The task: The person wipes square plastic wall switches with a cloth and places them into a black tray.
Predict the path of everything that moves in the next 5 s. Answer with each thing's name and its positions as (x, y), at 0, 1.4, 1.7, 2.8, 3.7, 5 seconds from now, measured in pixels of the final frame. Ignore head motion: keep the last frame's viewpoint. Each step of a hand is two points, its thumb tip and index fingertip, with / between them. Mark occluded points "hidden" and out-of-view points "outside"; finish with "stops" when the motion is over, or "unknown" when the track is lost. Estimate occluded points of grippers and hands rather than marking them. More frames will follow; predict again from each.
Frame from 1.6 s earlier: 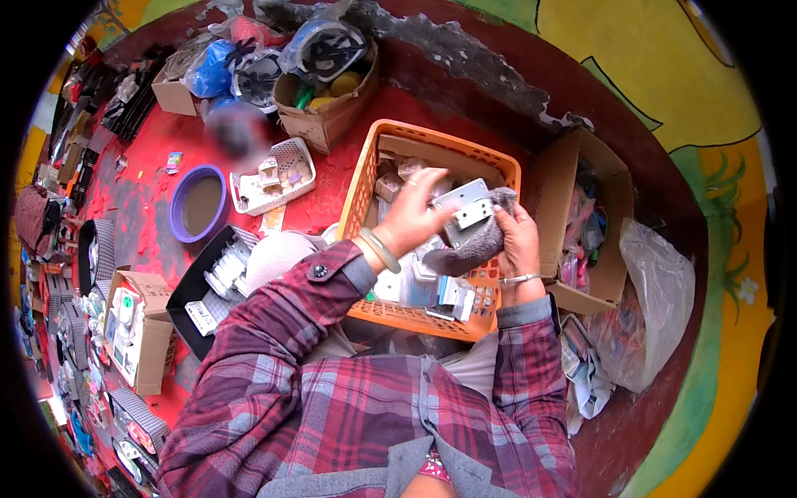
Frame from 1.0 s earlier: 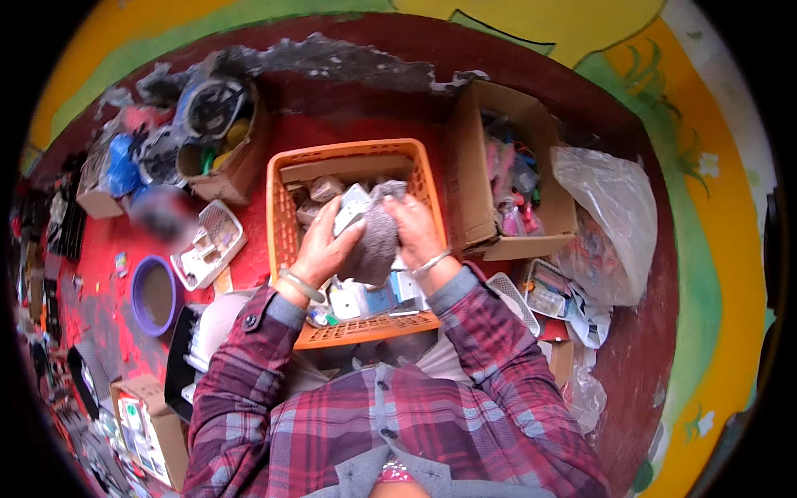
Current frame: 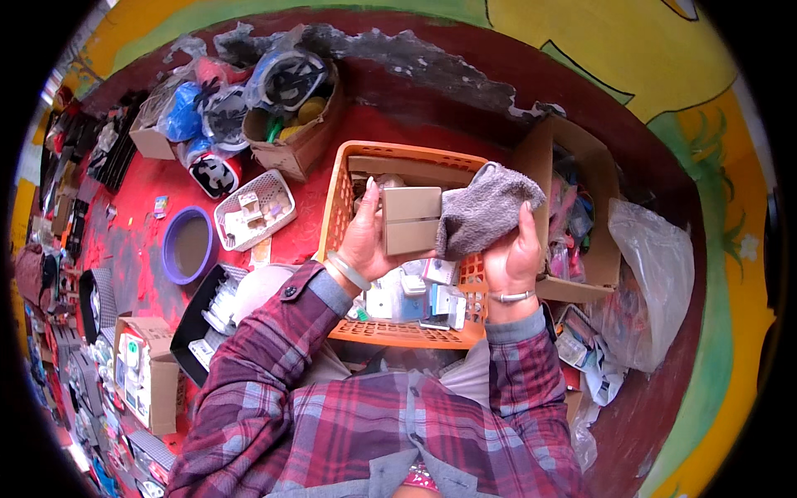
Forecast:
gray cloth: (483, 209) (413, 237) (466, 216) (447, 214) (438, 231) (465, 276)
beige square wall switch: (412, 220) (411, 240) (434, 234) (394, 210) (404, 215) (420, 228)
left hand: (368, 179)/(427, 193) (436, 244)/(453, 230) (437, 271)/(439, 216) (353, 184)/(400, 185) (381, 188)/(411, 191) (397, 197)/(411, 204)
right hand: (527, 201)/(509, 180) (426, 248)/(414, 228) (492, 198)/(473, 189) (456, 219)/(458, 200) (426, 237)/(429, 215) (451, 227)/(443, 227)

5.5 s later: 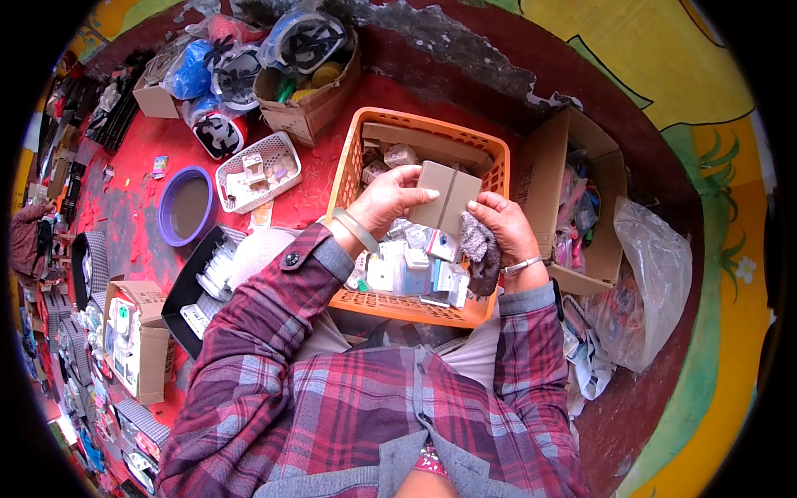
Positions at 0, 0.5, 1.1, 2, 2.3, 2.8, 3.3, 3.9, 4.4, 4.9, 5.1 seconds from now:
gray cloth: (481, 253) (481, 246) (532, 215) (435, 194) (446, 187) (431, 201) (495, 203) (482, 216) (471, 221) (468, 213) (460, 201)
beige square wall switch: (445, 198) (450, 193) (453, 199) (425, 206) (425, 191) (425, 212) (441, 213) (423, 188) (442, 199) (439, 214) (443, 231)
left hand: (434, 191)/(440, 176) (435, 198)/(443, 170) (440, 203)/(421, 134) (426, 178)/(444, 170) (416, 170)/(431, 156) (435, 206)/(448, 185) (433, 195)/(451, 187) (406, 162)/(422, 161) (426, 180)/(431, 171) (438, 199)/(449, 194) (445, 212)/(456, 206)
right hand: (471, 203)/(465, 201) (472, 207)/(468, 194) (484, 219)/(487, 202) (454, 208)/(454, 171) (469, 195)/(461, 168) (445, 214)/(438, 195) (512, 178)/(504, 166) (488, 188)/(474, 183) (472, 193)/(463, 179) (467, 201)/(460, 182) (460, 202)/(456, 178)

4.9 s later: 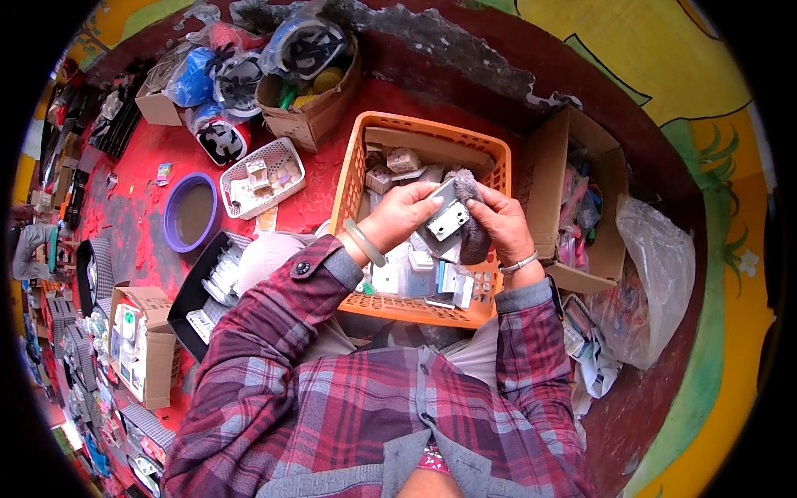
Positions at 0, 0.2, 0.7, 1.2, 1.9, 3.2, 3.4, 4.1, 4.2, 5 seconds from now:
gray cloth: (471, 214) (462, 202) (475, 187) (405, 225) (423, 201) (460, 178) (438, 196) (501, 194) (499, 190) (449, 204)
beige square wall switch: (442, 215) (446, 232) (438, 203) (416, 183) (409, 180) (443, 196) (433, 205) (428, 190) (427, 190) (381, 156)
left hand: (440, 200)/(452, 196) (447, 213)/(458, 207) (428, 183)/(441, 184) (395, 173)/(407, 169) (389, 173)/(401, 168) (422, 174)/(450, 178) (424, 179)/(446, 177) (404, 162)/(452, 170) (403, 163)/(448, 168) (348, 138)/(397, 134)
right hand: (469, 202)/(462, 183) (462, 203)/(458, 180) (481, 195)/(482, 174) (422, 243)/(409, 229) (426, 227)/(418, 212) (467, 195)/(466, 165) (452, 212)/(442, 181) (515, 184)/(519, 164) (509, 185)/(517, 165) (469, 213)/(458, 194)

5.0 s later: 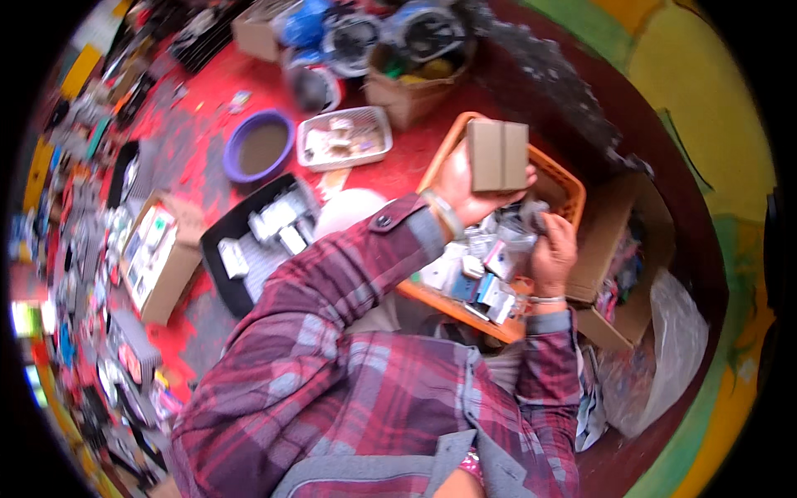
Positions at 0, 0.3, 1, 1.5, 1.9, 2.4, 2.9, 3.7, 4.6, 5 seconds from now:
gray cloth: (532, 220) (525, 251) (517, 294) (517, 302) (513, 309) (522, 299) (596, 249) (617, 288) (615, 270) (605, 234)
beige square wall switch: (498, 156) (279, 158) (300, 272) (337, 261) (337, 259) (316, 251) hidden hidden hidden hidden
white wall switch in clear wrapper: hidden hidden hidden hidden hidden hidden hidden hidden (528, 232) (543, 198)
left hand: (473, 128)/(518, 142) (228, 157)/(291, 129) (285, 256)/(304, 264) (331, 252)/(327, 260) (334, 265)/(328, 256) (322, 265)/(315, 257) (333, 109)/(337, 103) (495, 313)/(486, 292) (521, 221)/(534, 224) (521, 157)/(566, 180)
right hand: (546, 234)/(543, 214) (529, 259)/(528, 243) (520, 289)/(521, 274) (521, 296)/(522, 282) (515, 300)/(517, 287) (539, 282)/(540, 266) (611, 256)/(601, 240) (648, 292)/(643, 275) (649, 273)/(643, 250) (607, 256)/(612, 221)

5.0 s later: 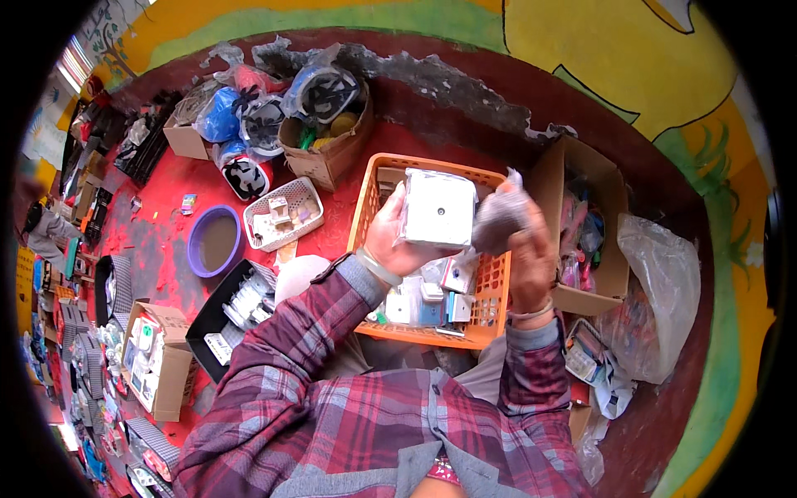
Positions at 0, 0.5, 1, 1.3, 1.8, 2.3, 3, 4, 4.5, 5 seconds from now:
gray cloth: (502, 215) (445, 178) (465, 187) (423, 205) (488, 225) (455, 202) (455, 201) (487, 215) (503, 194) (477, 221)
white wall switch in clear wrapper: (438, 209) (432, 219) (422, 196) (415, 205) (422, 194) (438, 218) (434, 206) (451, 216) (446, 219) (452, 232)
left hand: (405, 182)/(455, 183) (422, 196)/(452, 193) (399, 178)/(438, 174) (413, 201)/(441, 191) (388, 170)/(436, 168) (450, 222)/(457, 199) (433, 240)/(439, 193) (448, 246)/(445, 198) (434, 249)/(446, 212) (445, 263)/(460, 229)
right hand: (511, 235)/(506, 200) (443, 194)/(442, 172) (466, 207)/(456, 186) (422, 218)/(423, 189) (491, 194)/(483, 178) (447, 211)/(454, 179) (454, 198)/(451, 185) (504, 185)/(501, 187) (544, 186)/(508, 181) (477, 197)/(473, 195)

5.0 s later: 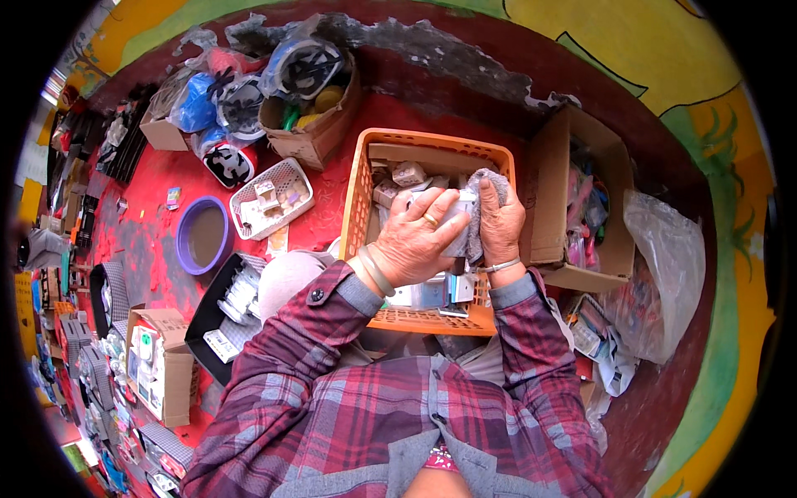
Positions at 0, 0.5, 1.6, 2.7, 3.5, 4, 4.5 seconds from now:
gray cloth: (483, 205) (491, 197) (470, 199) (437, 213) (418, 198) (479, 217) (504, 193)
white wall switch in clear wrapper: (457, 220) (466, 214) (433, 189) (419, 183) (403, 186) (463, 181) (441, 189)
left hand: (450, 254)/(466, 217) (455, 251)/(471, 218) (429, 226)/(429, 184) (393, 175)/(425, 173) (395, 176)/(426, 173) (432, 186)/(412, 167) (411, 170)/(442, 166)
right hand: (483, 180)/(478, 176) (494, 171)/(488, 174) (494, 179)/(466, 178) (398, 243)/(407, 202) (405, 236)/(415, 202) (509, 172)/(490, 165) (554, 173)/(524, 161)

